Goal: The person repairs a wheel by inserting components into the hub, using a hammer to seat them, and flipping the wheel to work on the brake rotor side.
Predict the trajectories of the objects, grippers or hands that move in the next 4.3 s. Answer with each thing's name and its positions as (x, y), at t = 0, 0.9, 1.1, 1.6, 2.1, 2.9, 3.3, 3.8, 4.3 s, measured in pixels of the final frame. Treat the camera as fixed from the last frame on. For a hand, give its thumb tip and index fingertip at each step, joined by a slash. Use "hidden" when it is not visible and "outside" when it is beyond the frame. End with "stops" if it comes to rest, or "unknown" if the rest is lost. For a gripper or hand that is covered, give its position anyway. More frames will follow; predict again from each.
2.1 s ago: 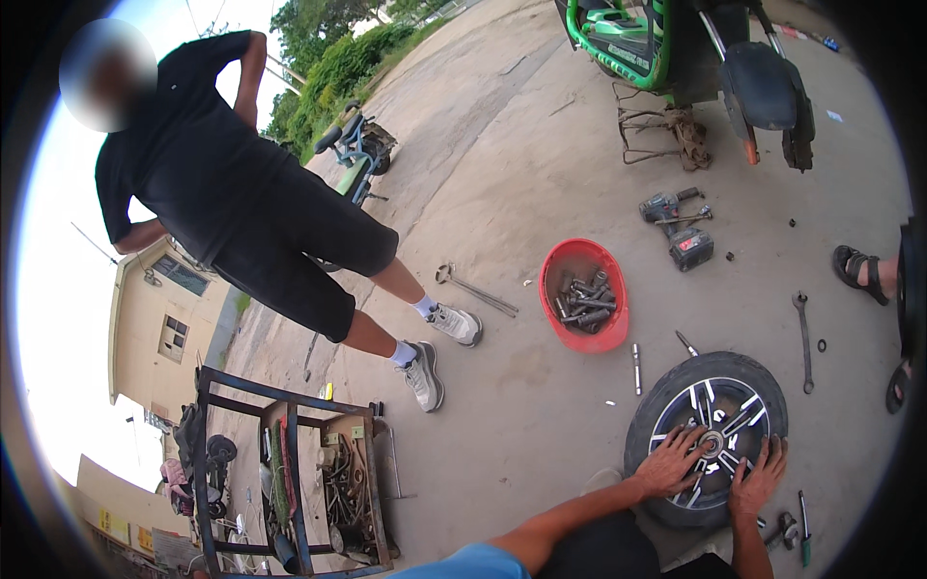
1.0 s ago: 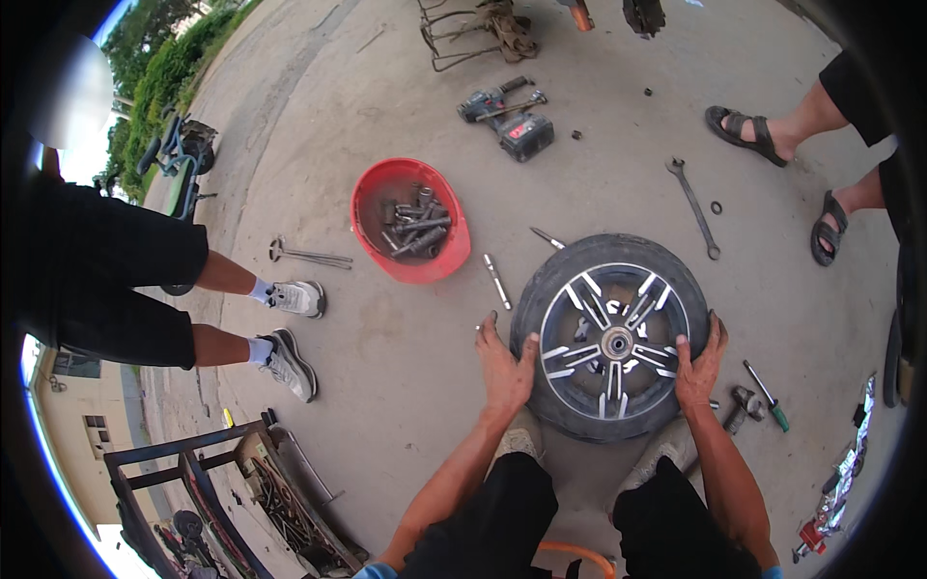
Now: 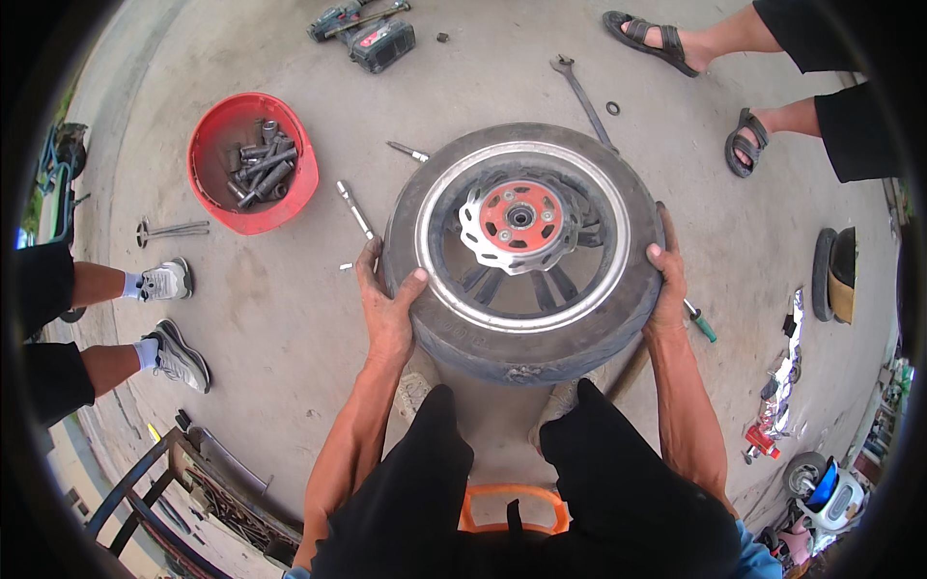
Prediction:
scooter wheel with tire and brake rotor: (521, 249) (497, 258) (496, 258) (498, 258) (495, 257) (503, 230) (480, 221) (469, 240) (464, 242)
left hand: (415, 269)/(377, 241) (500, 312)/(503, 270) (507, 313)/(506, 270) (513, 309)/(504, 266) (514, 308)/(503, 266) (340, 244)/(350, 234) (336, 248)/(328, 219) (365, 264)/(343, 243) (347, 214)/(343, 177)
right hand: (650, 247)/(651, 208) (579, 280)/(623, 256) stops

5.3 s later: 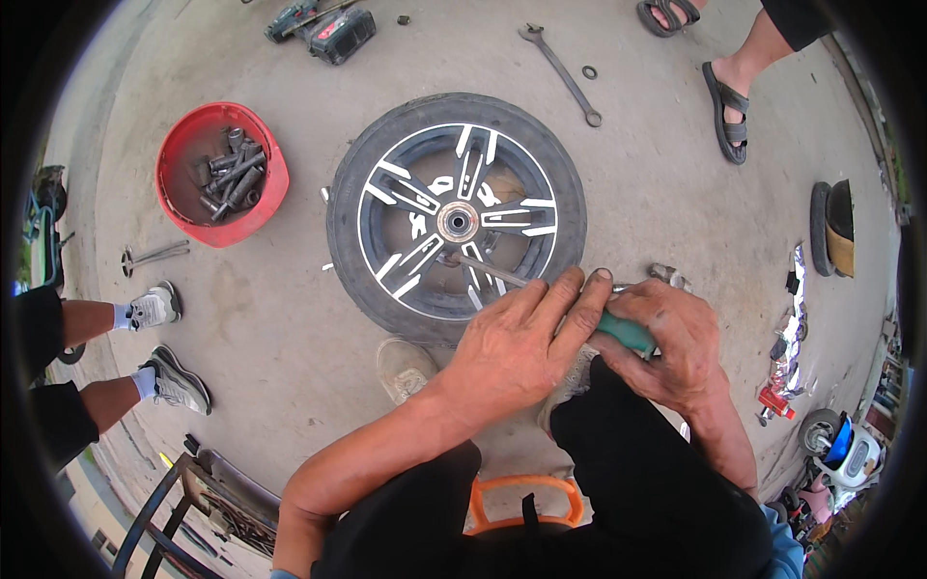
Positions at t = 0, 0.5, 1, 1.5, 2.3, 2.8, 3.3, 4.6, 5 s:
scooter wheel with tire and brake rotor: (456, 220) (456, 220) (456, 220) (456, 220) (456, 220) (448, 221) (454, 222) (618, 172) (650, 131)
green-handled screwdriver: (572, 307) (399, 232) (417, 226) (466, 201) (479, 216) (502, 213) stops
ball-peen hammer with wooden handle: (668, 278) (652, 311) (676, 317) (697, 208) (552, 204) (624, 200) (671, 177) (632, 328) (632, 328)
left hand: (569, 340)/(598, 288) (430, 239)/(414, 208) (447, 235)/(441, 204) (475, 217)/(465, 193) (481, 223)/(470, 195) (354, 261)/(322, 264) (383, 268)/(355, 262) (559, 292)/(574, 219) (448, 248)/(460, 224)
right hand: (604, 336)/(620, 290) (634, 344)/(660, 334) (669, 313)/(662, 318) (689, 317)/(683, 267) (596, 301)/(624, 281) (638, 323)/(645, 289) (653, 291)/(663, 279) (657, 316)/(724, 194) (754, 184)/(752, 142)

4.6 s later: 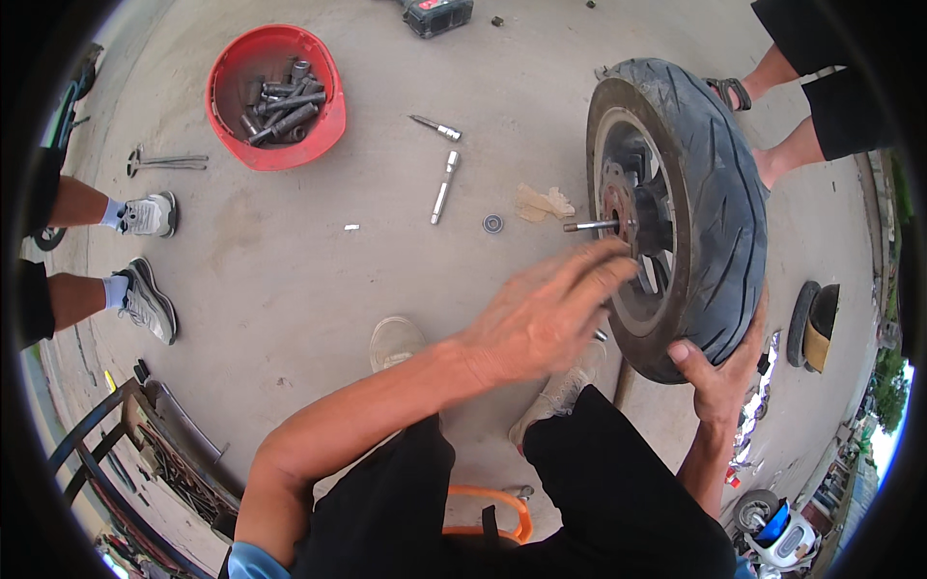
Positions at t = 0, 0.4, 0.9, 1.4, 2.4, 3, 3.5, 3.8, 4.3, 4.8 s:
scooter wheel with tire and brake rotor: (676, 220) (704, 195) (722, 215) (577, 176) (670, 256) (658, 301) (499, 215) (476, 210) stops
green-handled screwdriver: (591, 226) (591, 226) (591, 226) (677, 209) hidden hidden (672, 276) stops
small round wheel bearing: (492, 224) (492, 224) (492, 224) (492, 224) (492, 224) (410, 206) (358, 197) (387, 229) (401, 237) (411, 242)
short metal spacer sleeve: (600, 336) (600, 336) (600, 336) (600, 336) (600, 336) (600, 336) (600, 336) (599, 330) (589, 322) (598, 280)
left hand: (589, 311)/(628, 249) (473, 244)/(492, 224) (489, 241)/(484, 197) (621, 372)/(526, 139) (587, 334)/(607, 257) (405, 211)/(409, 187) (350, 201)/(341, 177) (383, 237)/(373, 212) (400, 259)/(393, 225) (402, 264)/(396, 230)
right hand: (681, 350)/(746, 266) (777, 263)/(778, 230) (735, 284)/(761, 249) (687, 266)/(694, 206) (813, 323)/(781, 234) (736, 367)/(725, 342) (551, 304)/(573, 290) (581, 336)/(591, 323) (585, 335)/(593, 324) (607, 284)/(602, 273)

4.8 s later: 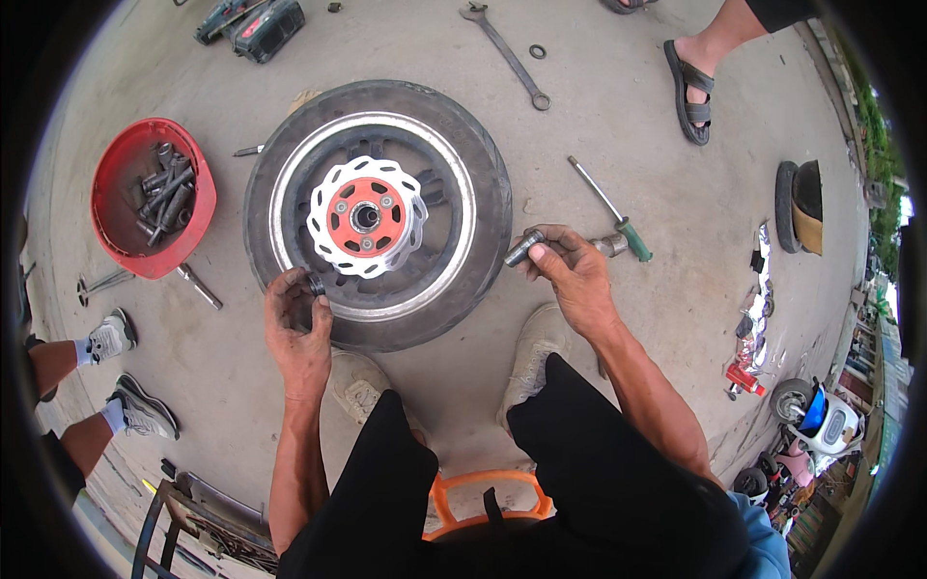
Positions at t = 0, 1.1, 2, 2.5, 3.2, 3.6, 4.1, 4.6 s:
small round wheel bearing: (313, 284) (306, 287) (320, 291) (320, 292) (290, 293) (334, 302) (382, 305) (370, 316)
short metal spacer sleeve: (523, 248) (529, 201) (528, 168) (515, 163) (521, 153) stops
left hand: (320, 302)/(300, 273) (311, 298)/(299, 273) (318, 302)/(308, 284) (318, 301)/(309, 283) (300, 307)/(311, 284) (336, 314)/(355, 279) (409, 322)/(404, 301) (398, 317)/(399, 305)
right hand: (534, 248)/(529, 235) (547, 200)/(551, 188) (535, 183)/(524, 157) (508, 197)/(529, 145) (553, 160)/(557, 151) (417, 315)/(397, 252) (421, 317)/(406, 283) (427, 337)/(419, 305)

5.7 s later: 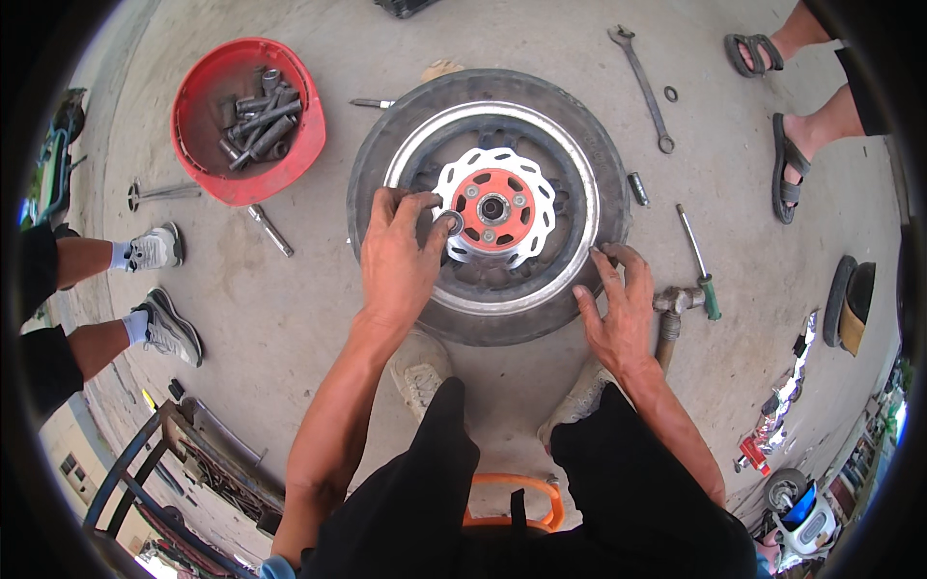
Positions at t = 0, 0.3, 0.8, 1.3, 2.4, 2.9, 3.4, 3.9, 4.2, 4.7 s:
scooter wheel with tire and brake rotor: (488, 207) (486, 206) (487, 207) (506, 228) (512, 233) stops
small round wheel bearing: (450, 223) (502, 270) stops
small orange and white shim strip: hidden hidden hidden (372, 253) hidden (510, 335) (536, 328) (535, 327) (674, 255) (655, 245)
left hand: (447, 226)/(430, 203) (380, 245)/(337, 224) (367, 244)/(340, 235) (424, 288)/(387, 277) (365, 266)/(362, 255) (495, 345)/(493, 346) (520, 346)/(517, 320) (522, 333)/(518, 326) (491, 315)/(486, 302) (475, 310)/(472, 300)
right hand: (580, 292)/(594, 252) (583, 267)/(633, 223) (586, 282)/(622, 236) (611, 290)/(655, 253) (620, 313)/(647, 280) (533, 319)/(518, 329) (551, 319)/(545, 320) (553, 317)/(549, 320) (672, 257)/(666, 260) (660, 245)/(660, 249)

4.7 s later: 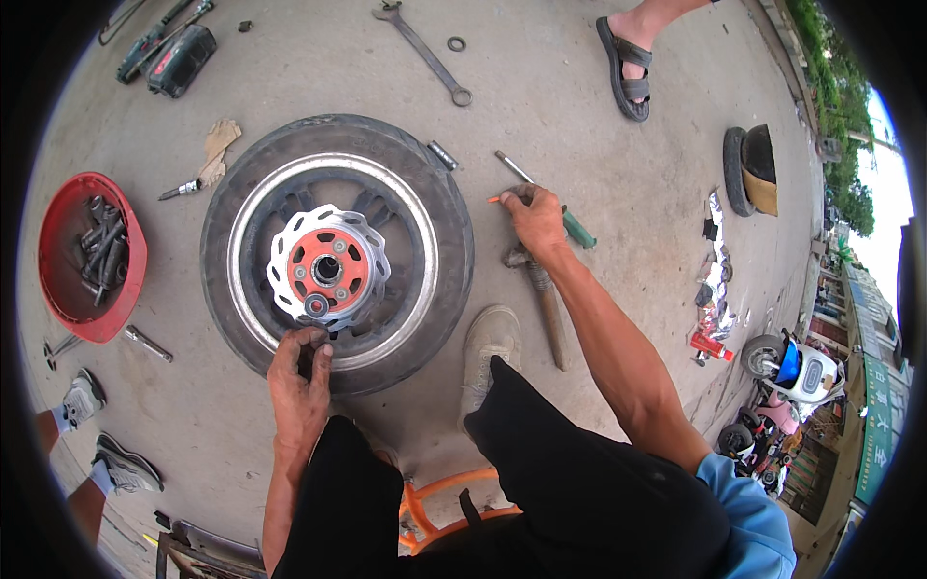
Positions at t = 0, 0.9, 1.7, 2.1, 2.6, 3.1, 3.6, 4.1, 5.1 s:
small round wheel bearing: (316, 305) hidden hidden hidden hidden (318, 303) (322, 274) stops
small orange and white shim strip: (494, 200) (354, 262) hidden hidden hidden hidden hidden hidden hidden
left hand: (325, 347)/(321, 337) (353, 318)/(331, 282) (367, 295)/(345, 267) (369, 297)/(346, 265) (374, 306)/(350, 268) (346, 328)/(322, 297) (337, 295)/(317, 260) (333, 288)/(325, 258) (320, 280)/(317, 252)
right hand: (505, 196)/(508, 199) (363, 256)/(373, 258) (358, 258)/(370, 251) (360, 254)/(374, 248) (360, 254)/(380, 246) (360, 255)/(378, 249) (358, 254)/(376, 248) (356, 256)/(376, 250) (554, 296)/(560, 289)

